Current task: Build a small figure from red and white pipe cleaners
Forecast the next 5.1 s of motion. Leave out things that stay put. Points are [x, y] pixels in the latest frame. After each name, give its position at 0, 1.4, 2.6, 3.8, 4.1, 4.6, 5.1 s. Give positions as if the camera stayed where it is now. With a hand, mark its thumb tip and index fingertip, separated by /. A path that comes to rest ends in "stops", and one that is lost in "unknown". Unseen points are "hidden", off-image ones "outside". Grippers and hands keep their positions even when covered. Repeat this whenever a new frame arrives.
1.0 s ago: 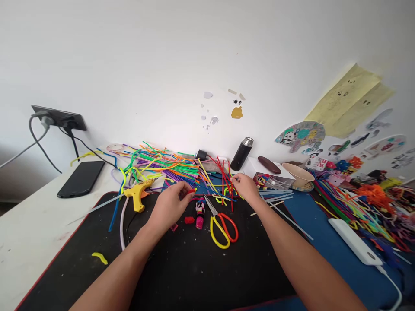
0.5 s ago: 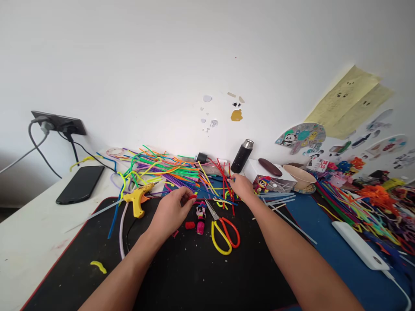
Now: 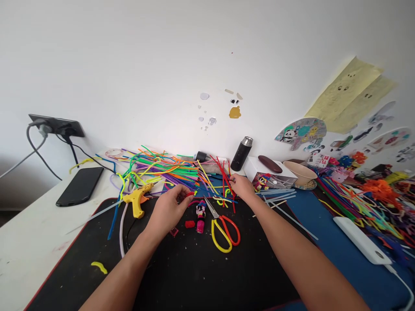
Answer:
long red pipe cleaner: [231, 188] [184, 201] [199, 189] [194, 196] stops
small red pipe cleaner piece with yellow tip: [192, 194] [169, 186] [187, 185] [185, 185] [190, 189] [195, 194] [194, 191]
left hand: [192, 196]/[188, 199] [168, 175]/[169, 177] [192, 187]/[191, 188] [189, 188]/[185, 185] [196, 194]/[188, 192] [200, 195]/[193, 195] [197, 193]/[193, 190]
right hand: [232, 181]/[231, 180] [194, 213]/[192, 209] [208, 189]/[204, 192] [200, 201]/[199, 205] [200, 201]/[197, 201] [201, 200]/[198, 204] [200, 200]/[197, 205]

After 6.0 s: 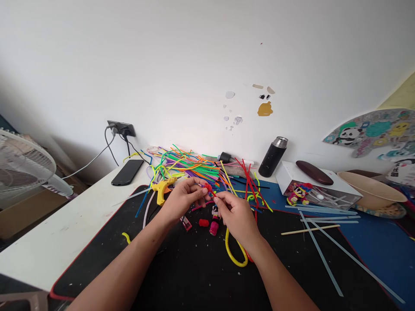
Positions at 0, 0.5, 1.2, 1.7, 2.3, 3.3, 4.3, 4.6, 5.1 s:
long red pipe cleaner: [212, 192] [209, 198] [218, 201] [210, 201] [217, 201] [216, 202] [209, 199] [212, 198] [215, 195]
small red pipe cleaner piece with yellow tip: [209, 187] [209, 192] [211, 194] [212, 195] hidden hidden [213, 194] stops
left hand: [211, 188]/[207, 187] [208, 193]/[207, 193] [217, 203]/[214, 204] [208, 196]/[209, 197] [217, 203]/[214, 204] [214, 203]/[215, 205] [209, 195]/[211, 196] [210, 196]/[210, 196] [217, 199]/[214, 194]
right hand: [215, 198]/[211, 202] [211, 205]/[209, 207] [221, 195]/[218, 203] [213, 205]/[212, 211] [219, 196]/[217, 205] [221, 197]/[217, 202] [210, 207]/[215, 221] [216, 200]/[215, 207] [217, 199]/[216, 202]

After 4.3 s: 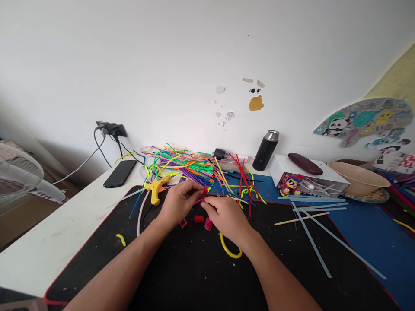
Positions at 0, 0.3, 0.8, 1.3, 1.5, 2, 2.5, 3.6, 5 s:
left hand: [202, 191]/[204, 192] [204, 192]/[204, 192] [210, 194]/[207, 190] [210, 195]/[207, 193] [211, 196]/[206, 193] [210, 197]/[205, 196] [211, 193]/[206, 192] stops
right hand: [204, 203]/[209, 216] [210, 196]/[209, 203] [211, 194]/[210, 198] [210, 195]/[208, 199] [210, 195]/[208, 199] [210, 197]/[208, 200] [211, 195]/[208, 201] [207, 201]/[206, 206] [201, 202]/[206, 217]

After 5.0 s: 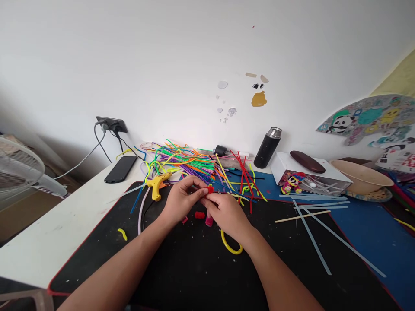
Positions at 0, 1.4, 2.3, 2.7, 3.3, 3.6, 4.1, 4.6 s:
long red pipe cleaner: [210, 190] [206, 191] [204, 202] [204, 204] [207, 201] [210, 205] [205, 196] [202, 195]
left hand: [209, 189]/[205, 190] [208, 187]/[205, 189] [207, 192]/[203, 190] [207, 196]/[204, 190] [211, 194]/[211, 197] [212, 196]/[210, 201] [206, 182]/[206, 188] [206, 182]/[206, 186]
right hand: [202, 199]/[207, 214] [204, 198]/[204, 209] [209, 192]/[205, 188] [206, 193]/[202, 193] [210, 191]/[213, 192] [212, 193]/[213, 194] [209, 187]/[210, 193] [207, 190]/[206, 201]

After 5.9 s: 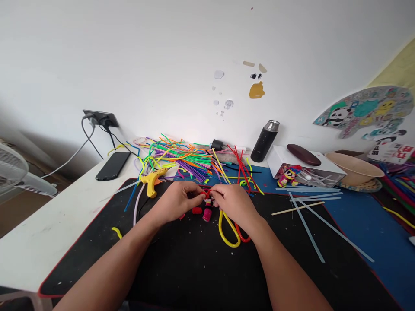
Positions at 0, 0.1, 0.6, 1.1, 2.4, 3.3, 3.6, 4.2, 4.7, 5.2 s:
long red pipe cleaner: [207, 192] [207, 192] [203, 187] [203, 184] [203, 188] [211, 191] [209, 190] [208, 186] [208, 180] [207, 180]
left hand: [206, 196]/[205, 201] [206, 196]/[205, 201] [203, 187]/[202, 192] [204, 181]/[198, 191] [204, 186]/[202, 193] [211, 191]/[207, 199] [214, 196]/[209, 198] [212, 190]/[205, 196] [208, 184]/[203, 192] [207, 184]/[201, 193]
right hand: [212, 191]/[210, 200] [212, 192]/[210, 200] [208, 190]/[208, 201] [204, 193]/[207, 207] [208, 188]/[204, 190] [209, 180]/[208, 187] [208, 180]/[208, 187] [209, 178]/[208, 187] [207, 181]/[205, 184] [207, 181]/[205, 183]

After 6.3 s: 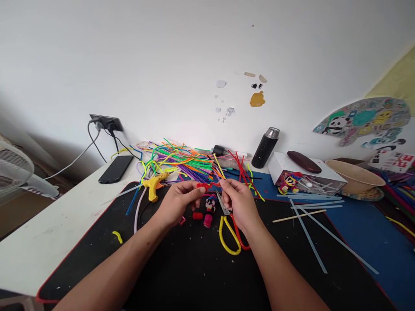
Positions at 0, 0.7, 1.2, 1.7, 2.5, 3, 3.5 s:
long red pipe cleaner: [209, 186] [210, 183] [206, 188] [209, 193] [210, 196] [205, 188] [202, 187]
small red pipe cleaner piece with yellow tip: [201, 186] [195, 182] [200, 186] [205, 194] [207, 197] [201, 188] [200, 185]
left hand: [207, 188]/[202, 195] [201, 184]/[197, 191] [207, 189]/[202, 195] [211, 198]/[203, 205] [215, 204]/[207, 210] [208, 191]/[203, 198] [206, 187]/[199, 198]
right hand: [219, 178]/[223, 192] [234, 172]/[230, 177] [211, 189]/[206, 193] [213, 186]/[210, 196] [214, 186]/[210, 195] [211, 189]/[209, 197] [205, 195]/[204, 206]

